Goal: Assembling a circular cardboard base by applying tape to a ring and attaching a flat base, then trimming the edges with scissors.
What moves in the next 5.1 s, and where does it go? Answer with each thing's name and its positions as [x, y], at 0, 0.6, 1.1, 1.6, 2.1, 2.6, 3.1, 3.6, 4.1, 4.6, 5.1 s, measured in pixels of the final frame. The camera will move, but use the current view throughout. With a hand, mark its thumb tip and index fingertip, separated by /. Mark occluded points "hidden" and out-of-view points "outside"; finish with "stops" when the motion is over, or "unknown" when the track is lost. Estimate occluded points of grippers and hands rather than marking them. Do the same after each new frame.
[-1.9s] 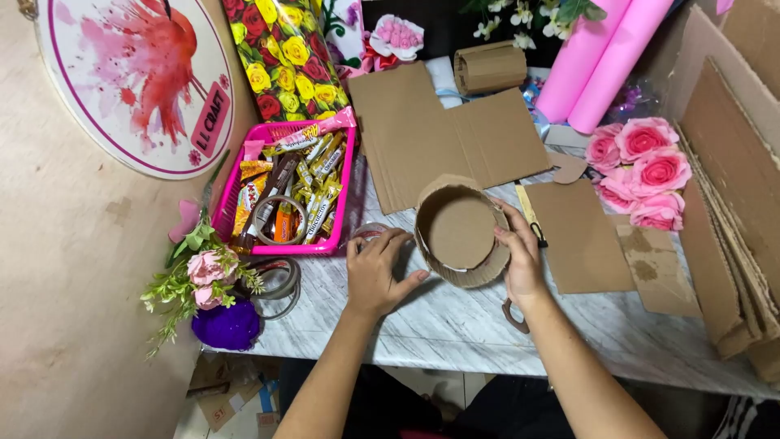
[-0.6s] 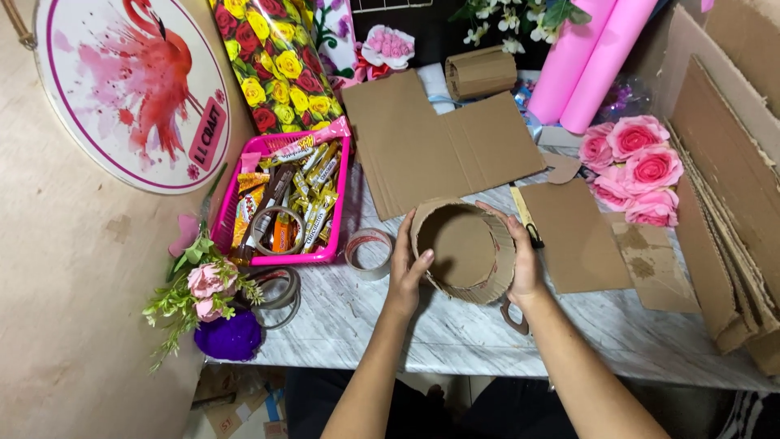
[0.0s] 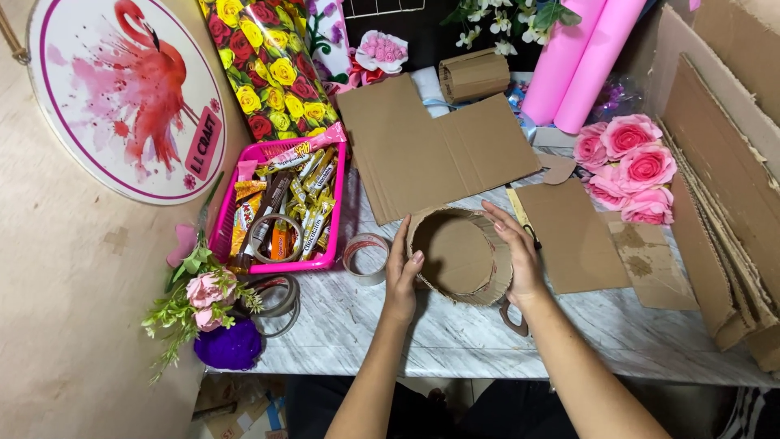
corrugated cardboard ring: [459, 256] [458, 258] [454, 260] [448, 251] [474, 267] [480, 253] [476, 258] [466, 260] [469, 250] [479, 238] [470, 240]
flat cardboard disc: [456, 251] [454, 259] [450, 261] [431, 254] [437, 266] [440, 254] [437, 259] [428, 261] [417, 260] [407, 260] [427, 249]
left hand: [419, 255]/[407, 217] [417, 256]/[409, 219] [406, 253]/[407, 217] [398, 246]/[384, 212] [438, 278]/[437, 217] [456, 296]/[438, 218] [451, 292]/[434, 217] [445, 290]/[422, 215] [433, 281]/[406, 216] [394, 262]/[398, 217] [417, 248]/[393, 214]
right hand: [497, 225]/[482, 200] [485, 233]/[468, 203] [481, 233]/[461, 205] [486, 225]/[479, 218] [470, 249]/[473, 238] [499, 256]/[501, 246] [489, 236]/[485, 228] [491, 236]/[476, 231] [507, 220]/[489, 219] [528, 216]/[511, 212] [413, 254]/[434, 246]

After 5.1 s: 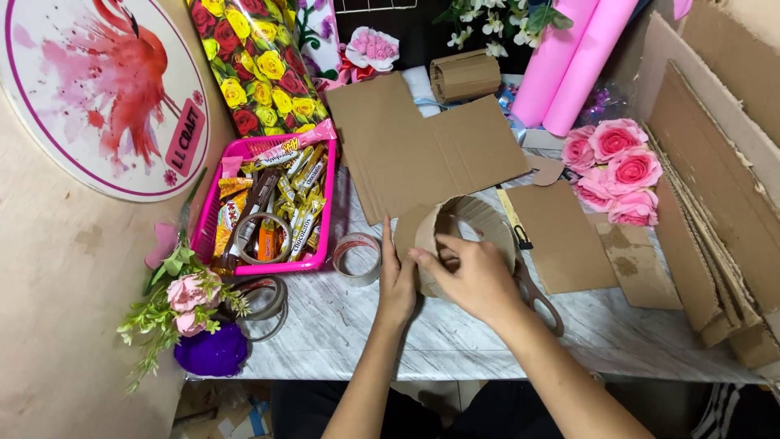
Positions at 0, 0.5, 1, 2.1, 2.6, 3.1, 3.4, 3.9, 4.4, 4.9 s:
corrugated cardboard ring: [467, 239] [449, 243] stops
flat cardboard disc: [420, 248] [441, 244] [434, 247] [441, 248] stops
left hand: [411, 247]/[386, 212] [423, 252]/[403, 213] [411, 259]/[388, 212] [407, 256]/[397, 211] [381, 253]/[398, 213] [400, 250]/[398, 211] [400, 247]/[398, 215] [396, 247]/[397, 218] [401, 250]/[397, 218] [408, 249]/[397, 215]
right hand: [409, 253]/[429, 245] [479, 251]/[491, 224] [471, 248]/[471, 227] [473, 254]/[474, 224] [474, 251]/[474, 227] [470, 255]/[467, 233] [485, 250]/[487, 246] [484, 254]/[478, 238] [474, 248]/[479, 234] [480, 244]/[479, 233]

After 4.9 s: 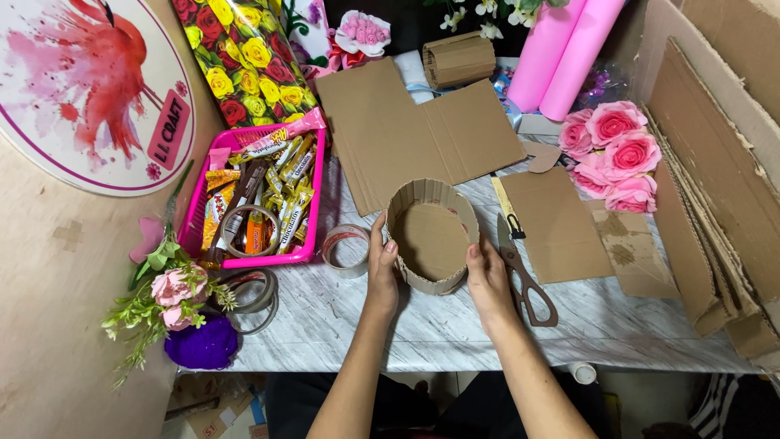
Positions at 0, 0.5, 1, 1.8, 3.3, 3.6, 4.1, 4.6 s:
left hand: [396, 241]/[386, 207] [403, 254]/[386, 210] [411, 266]/[392, 211] [407, 263]/[392, 206] [402, 269]/[387, 205] [401, 270]/[391, 206] [406, 273]/[382, 207] [408, 255]/[398, 221]

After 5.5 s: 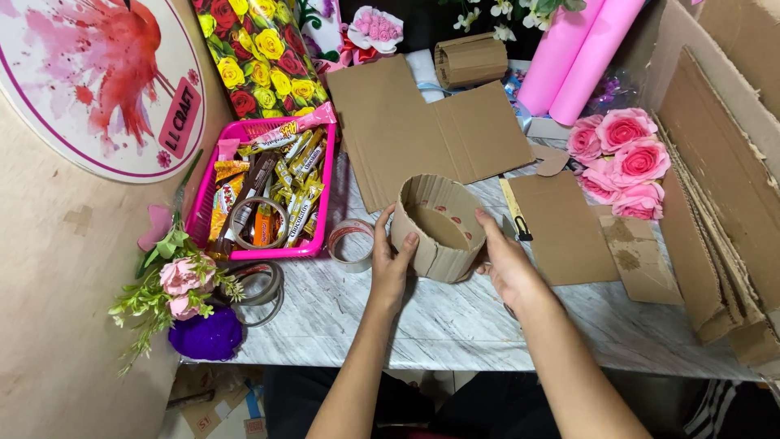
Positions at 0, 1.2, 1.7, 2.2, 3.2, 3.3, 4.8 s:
corrugated cardboard ring: [438, 228] [453, 229] [457, 230] [457, 225] [464, 243] [459, 240] [458, 232]
flat cardboard disc: [436, 237] [452, 228] [454, 227] [454, 225] [462, 235] [457, 234] [455, 231]
left hand: [410, 231]/[391, 204] [419, 242]/[398, 199] [424, 247]/[405, 205] [433, 260]/[404, 209] [449, 270]/[419, 205] [435, 256]/[413, 202] [463, 300]/[409, 203]
right hand: [473, 205]/[466, 229] [485, 242]/[500, 206] [487, 248]/[502, 211] [482, 251]/[503, 190] [492, 204]/[489, 202] [492, 207]/[489, 197] [506, 230]/[504, 228]

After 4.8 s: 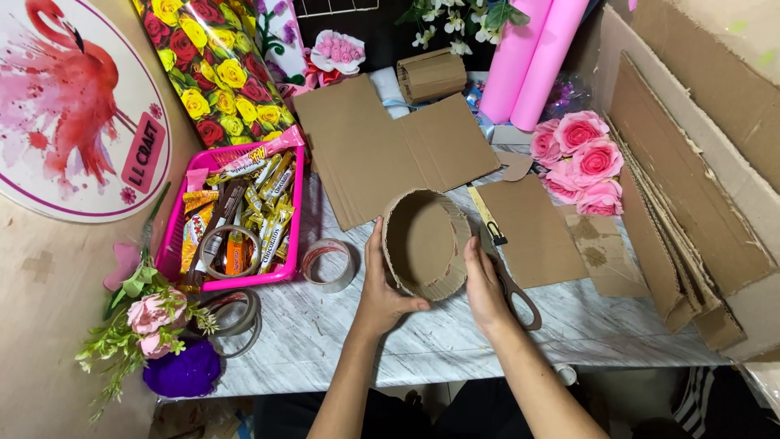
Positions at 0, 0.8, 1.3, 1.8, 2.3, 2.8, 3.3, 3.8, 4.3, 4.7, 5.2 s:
corrugated cardboard ring: [427, 244] [432, 246] [434, 247] [437, 250] [436, 249] [438, 249] [432, 253] [428, 252] [425, 256] [422, 262] [420, 263]
flat cardboard disc: [423, 244] [428, 247] [430, 248] [433, 248] [432, 247] [433, 247] [428, 254] [425, 256] [422, 260] stops
left hand: [434, 312]/[376, 220] [429, 295]/[387, 221] [401, 281]/[390, 226] [404, 267]/[392, 230] [401, 269]/[387, 232] [402, 268]/[389, 232] [396, 267]/[386, 229] [387, 261]/[384, 229] [390, 270]/[381, 221] [386, 265]/[381, 222] [379, 265]/[380, 227]
right hand: [471, 239]/[473, 236] [470, 246]/[473, 227] [470, 238]/[470, 221] [478, 236]/[477, 221] [482, 237]/[481, 214] [490, 243]/[475, 224] [471, 240]/[470, 215] [477, 244]/[471, 223] [473, 241]/[466, 226] [480, 233]/[457, 213] [474, 241]/[454, 224]

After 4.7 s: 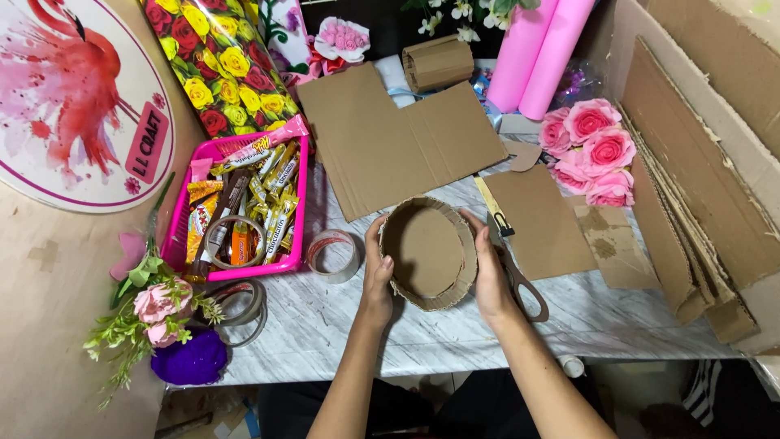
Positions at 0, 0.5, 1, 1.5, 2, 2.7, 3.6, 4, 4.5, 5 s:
left hand: [391, 256]/[386, 212] [384, 255]/[386, 217] [385, 255]/[385, 216] [375, 254]/[383, 220] [381, 263]/[384, 219] [382, 254]/[389, 220] [383, 254]/[395, 225] [394, 260]/[392, 216] [406, 269]/[389, 216] [384, 258]/[387, 213]
right hand: [488, 223]/[464, 203] [481, 232]/[460, 215] [476, 230]/[467, 226] [474, 228]/[462, 218] [475, 231]/[468, 223] [469, 228]/[463, 218] [471, 227]/[462, 219] [473, 231]/[467, 214] [478, 228]/[468, 214] [464, 245]/[461, 221]

